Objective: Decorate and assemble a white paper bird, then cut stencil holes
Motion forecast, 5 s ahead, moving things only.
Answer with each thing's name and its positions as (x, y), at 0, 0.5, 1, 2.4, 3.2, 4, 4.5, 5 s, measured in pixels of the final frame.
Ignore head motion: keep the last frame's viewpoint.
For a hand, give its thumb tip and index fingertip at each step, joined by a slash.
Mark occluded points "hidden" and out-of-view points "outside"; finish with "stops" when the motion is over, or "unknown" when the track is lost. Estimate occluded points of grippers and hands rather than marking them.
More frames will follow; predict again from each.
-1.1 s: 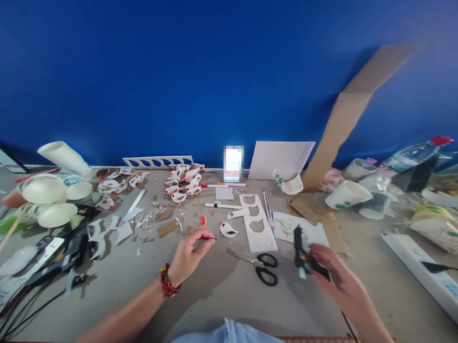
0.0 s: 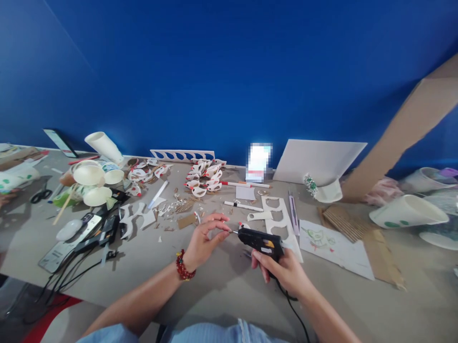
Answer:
black hot glue gun: (263, 244) (262, 243) (262, 245) (263, 246) (264, 247) (264, 249) (266, 252) (265, 254)

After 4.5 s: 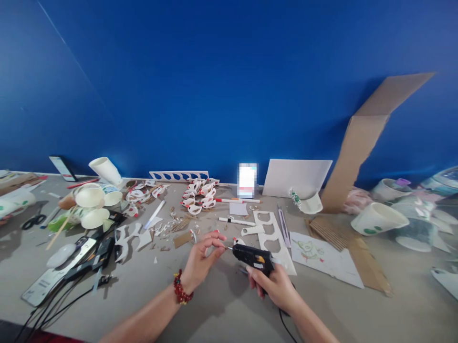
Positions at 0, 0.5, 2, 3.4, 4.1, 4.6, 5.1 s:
black hot glue gun: (255, 259) (254, 261) (324, 288) stops
white paper bird: (239, 241) (239, 241) (239, 241) (248, 241) stops
tiny cardboard sliver: (227, 248) (227, 249) (226, 251) (242, 248) stops
left hand: (223, 247)/(224, 251) (223, 248)/(223, 251) (223, 250)/(223, 254) (243, 247)/(237, 253) stops
right hand: (245, 266)/(253, 282) (245, 267)/(253, 284) (264, 256)/(263, 252) (253, 245)/(256, 247) stops

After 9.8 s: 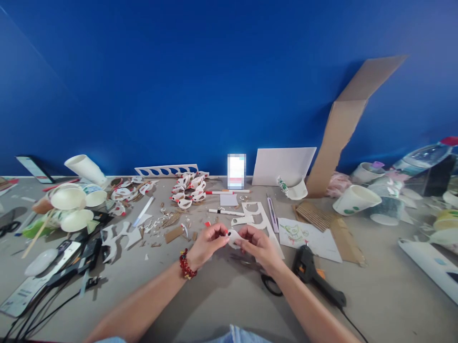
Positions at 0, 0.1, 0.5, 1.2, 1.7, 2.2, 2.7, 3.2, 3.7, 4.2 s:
white paper bird: (234, 238) (235, 239) (236, 235) (228, 226) (232, 232) (237, 236) (236, 243) (232, 230) stops
left hand: (231, 238)/(227, 238) (230, 238)/(226, 237) (230, 236)/(225, 238) (223, 229)/(221, 228) (225, 233)/(223, 231) (232, 238)/(230, 240) (232, 247)/(236, 230) (229, 232)/(227, 227) stops
right hand: (237, 239)/(241, 241) (241, 233)/(242, 237) (238, 240)/(238, 237) (282, 229)/(253, 228) (258, 230)/(258, 246) (244, 236)/(241, 234) (241, 238)/(242, 241) (241, 237)/(238, 237) (237, 242)/(238, 244) (240, 238)/(241, 242)

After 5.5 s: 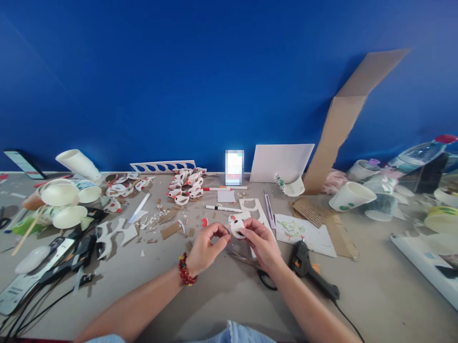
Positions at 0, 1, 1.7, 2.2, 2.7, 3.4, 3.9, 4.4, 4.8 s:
white paper bird: (236, 227) (236, 227) (238, 228) (237, 228) (233, 237) (229, 231) (225, 228) (221, 230) (221, 230)
small brown cardboard strip: (191, 232) (191, 232) (191, 232) (191, 232) (191, 232) (191, 232) (191, 232) (191, 232) (192, 253)
left hand: (228, 236)/(228, 239) (230, 236)/(227, 240) (228, 237)/(229, 239) (229, 237)/(230, 239) (231, 235)/(231, 231) (227, 234)/(225, 228) (223, 231)/(222, 226) (189, 223)/(191, 227) (189, 250)/(195, 248)
right hand: (242, 228)/(244, 231) (241, 229)/(244, 232) (243, 229)/(246, 231) (242, 229)/(245, 232) (237, 235)/(239, 238) (236, 237)/(234, 228) (239, 229)/(238, 222) (236, 238)/(234, 238) (226, 257)/(227, 260)

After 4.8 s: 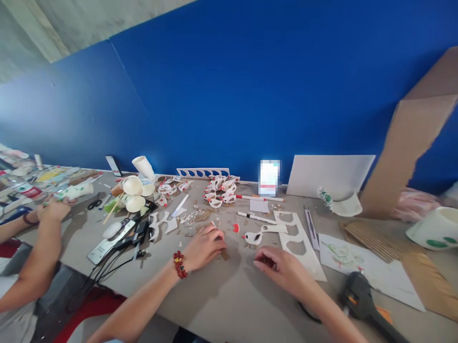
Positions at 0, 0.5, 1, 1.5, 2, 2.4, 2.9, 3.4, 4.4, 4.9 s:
black-handled scissors: (306, 309) (306, 309) (306, 309) (306, 309) (293, 288) (298, 298) (282, 265) (251, 265) stops
small brown cardboard strip: (224, 253) (250, 262) (250, 250) (252, 252) (241, 259) (242, 249) (237, 237) (236, 237) (242, 238) (240, 238)
left hand: (222, 248)/(227, 249) (247, 265)/(244, 268) (246, 253)/(247, 252) (248, 251)/(245, 256) (247, 255)/(245, 259) (245, 252)/(244, 255) (237, 242)/(234, 245) (238, 240)/(234, 247) (244, 243)/(239, 252) (242, 243)/(237, 253)
right hand: (260, 264)/(260, 268) (257, 258)/(252, 266) (260, 251)/(266, 255) (258, 251)/(261, 259) (304, 285)/(307, 287) (331, 318)/(318, 307) (283, 281)/(280, 277) (257, 280)/(264, 283) (256, 280)/(271, 285) (255, 280)/(269, 286)

